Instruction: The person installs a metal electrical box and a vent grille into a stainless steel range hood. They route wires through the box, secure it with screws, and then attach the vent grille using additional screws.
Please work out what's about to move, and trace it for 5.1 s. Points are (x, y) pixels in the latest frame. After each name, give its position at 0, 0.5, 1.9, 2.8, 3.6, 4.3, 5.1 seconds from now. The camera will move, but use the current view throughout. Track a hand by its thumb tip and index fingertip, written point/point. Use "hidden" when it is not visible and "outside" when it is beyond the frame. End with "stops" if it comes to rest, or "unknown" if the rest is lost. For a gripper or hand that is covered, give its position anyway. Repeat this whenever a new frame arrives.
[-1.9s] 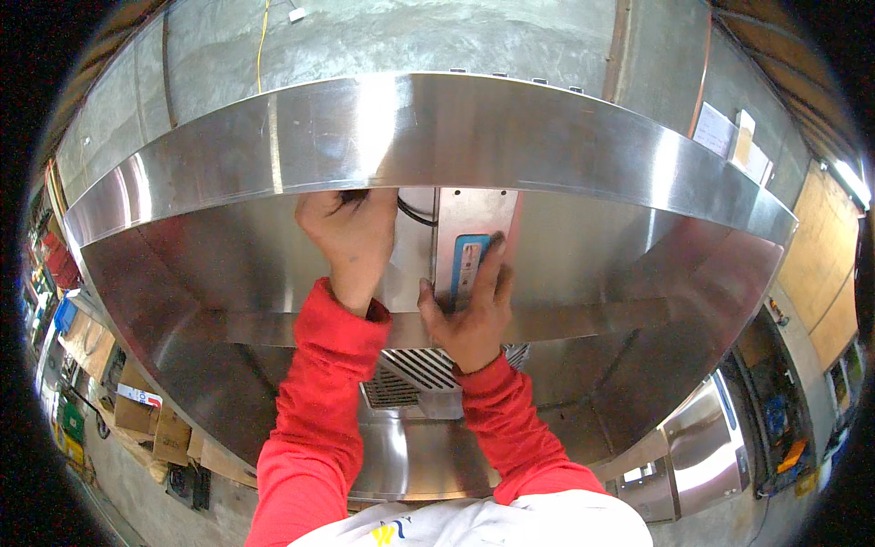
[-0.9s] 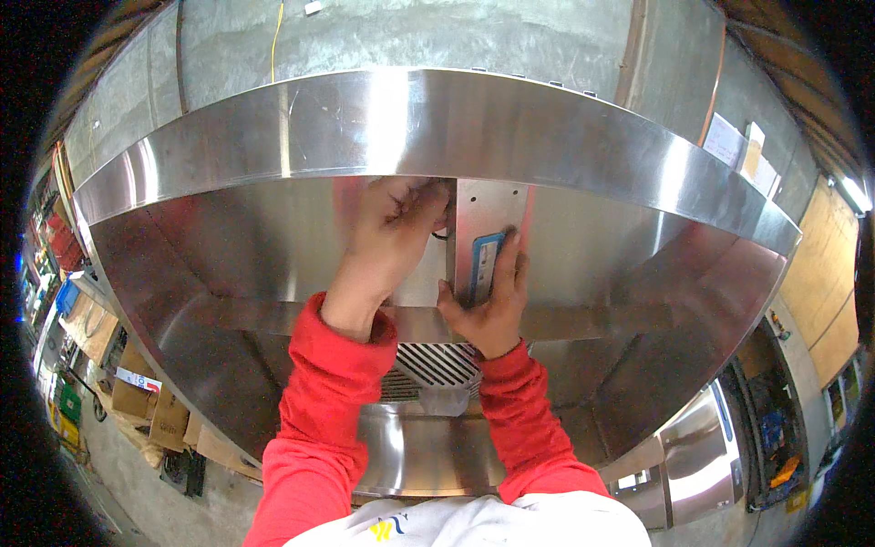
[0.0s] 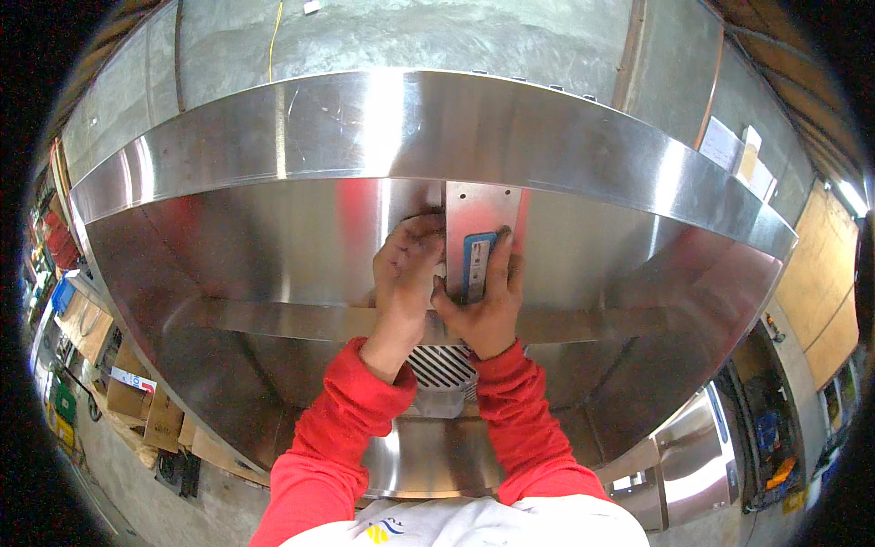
metal electrical box with blue label: (480, 239) (473, 236) (486, 233) (500, 223) (473, 233) (471, 228) (460, 216)
left hand: (435, 239)/(439, 221) (430, 158)/(393, 129) (414, 160)/(374, 129) (447, 319)/(439, 306) (430, 329)/(425, 315) (483, 141)/(489, 62) (453, 136)/(516, 80)
right hand: (441, 286)/(509, 232) (432, 285)/(505, 235) (435, 272)/(515, 225) (446, 282)/(533, 228) (428, 285)/(506, 254) (425, 281)/(502, 250) (417, 267)/(495, 237)

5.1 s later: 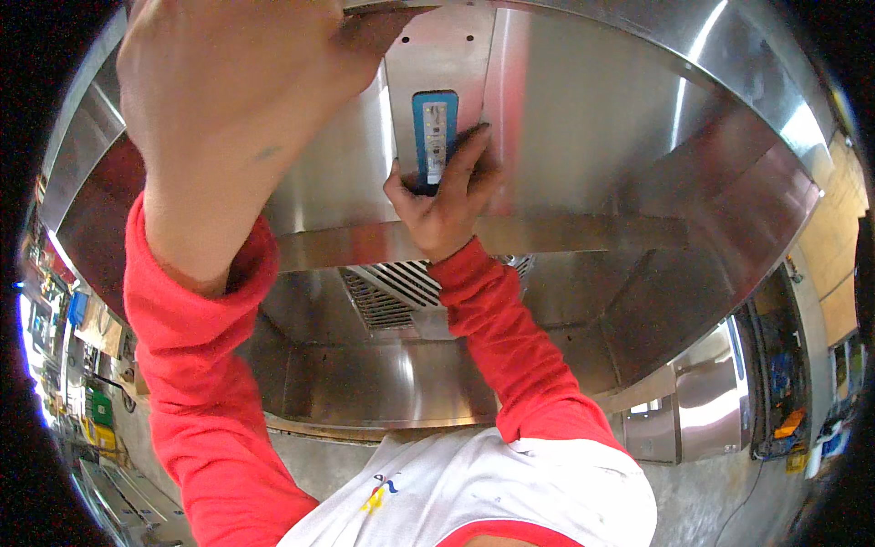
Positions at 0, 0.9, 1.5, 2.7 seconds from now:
metal electrical box with blue label: (437, 107) (450, 103) (456, 105) (621, 102)
left hand: outside (436, 232)/(407, 192) (446, 230)/(410, 193) (437, 472)/(437, 473)
right hand: (395, 172)/(482, 127) (417, 178)/(492, 123) (477, 208)/(485, 186) (566, 193)/(579, 182)

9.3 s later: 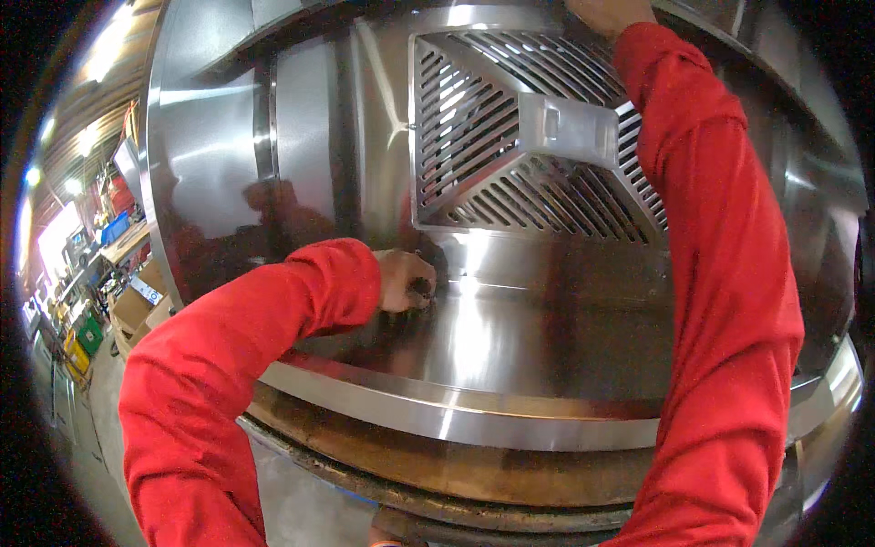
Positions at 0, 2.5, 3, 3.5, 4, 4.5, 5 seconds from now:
red cordless drill: hidden (194, 289) (194, 289) (194, 289) (194, 289) (194, 289) (233, 255)
bunch of small metal screws: (422, 289) hidden (394, 260) (386, 291) hidden hidden hidden
left hand: (423, 305)/(428, 293) (410, 471)/(407, 466) (203, 386)/(218, 378) (390, 294)/(370, 298) (392, 292)/(388, 295) (204, 314)/(212, 322) (244, 296)/(245, 300)

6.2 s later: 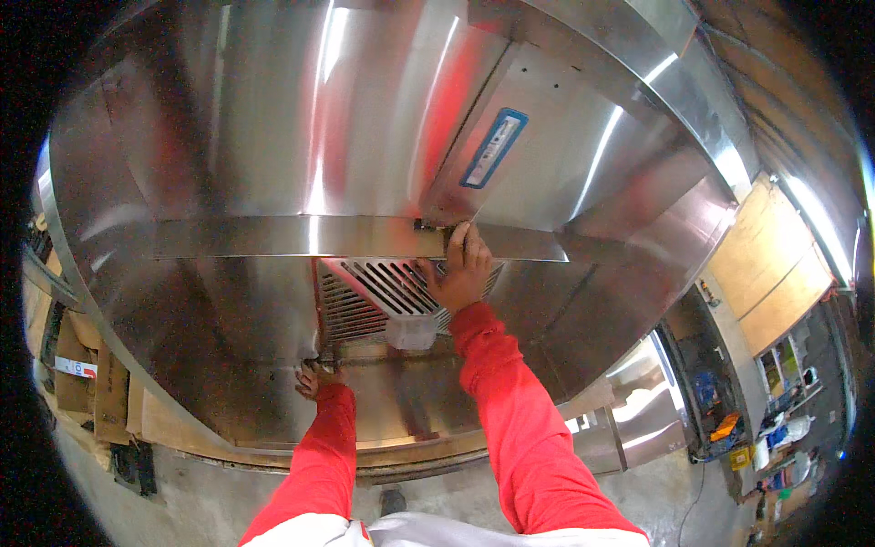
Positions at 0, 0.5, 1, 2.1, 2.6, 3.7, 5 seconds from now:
left hand: (344, 358)/(310, 361) (323, 362)/(312, 369) (333, 373)/(311, 364) (318, 367)/(311, 364) (349, 361)/(316, 362) (330, 360)/(318, 364) (297, 364)/(305, 369)

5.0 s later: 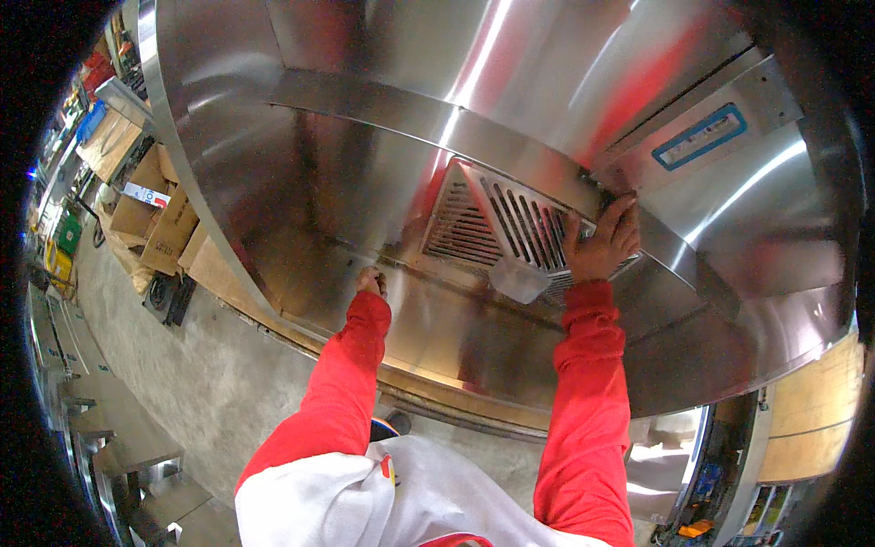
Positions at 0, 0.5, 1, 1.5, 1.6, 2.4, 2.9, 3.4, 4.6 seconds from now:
metal electrical box with blue label: (700, 137) (702, 134) (702, 134) (715, 160) (715, 177) (744, 225) (678, 162) (663, 113) (737, 111)
left hand: (379, 263)/(384, 271) (399, 261)/(387, 258) (383, 259)/(376, 257) (342, 350)/(338, 344) (282, 358)/(279, 354) (227, 295)/(231, 295) (366, 287)/(369, 282) (693, 145)/(676, 69) (720, 112)/(686, 36)
right hand: (567, 211)/(627, 193) (572, 209)/(630, 192) (571, 207)/(629, 191) (590, 225)/(634, 215) (599, 233)/(642, 225) (616, 267)/(668, 251) (564, 220)/(615, 218) (576, 205)/(622, 195) (704, 131)/(716, 109)

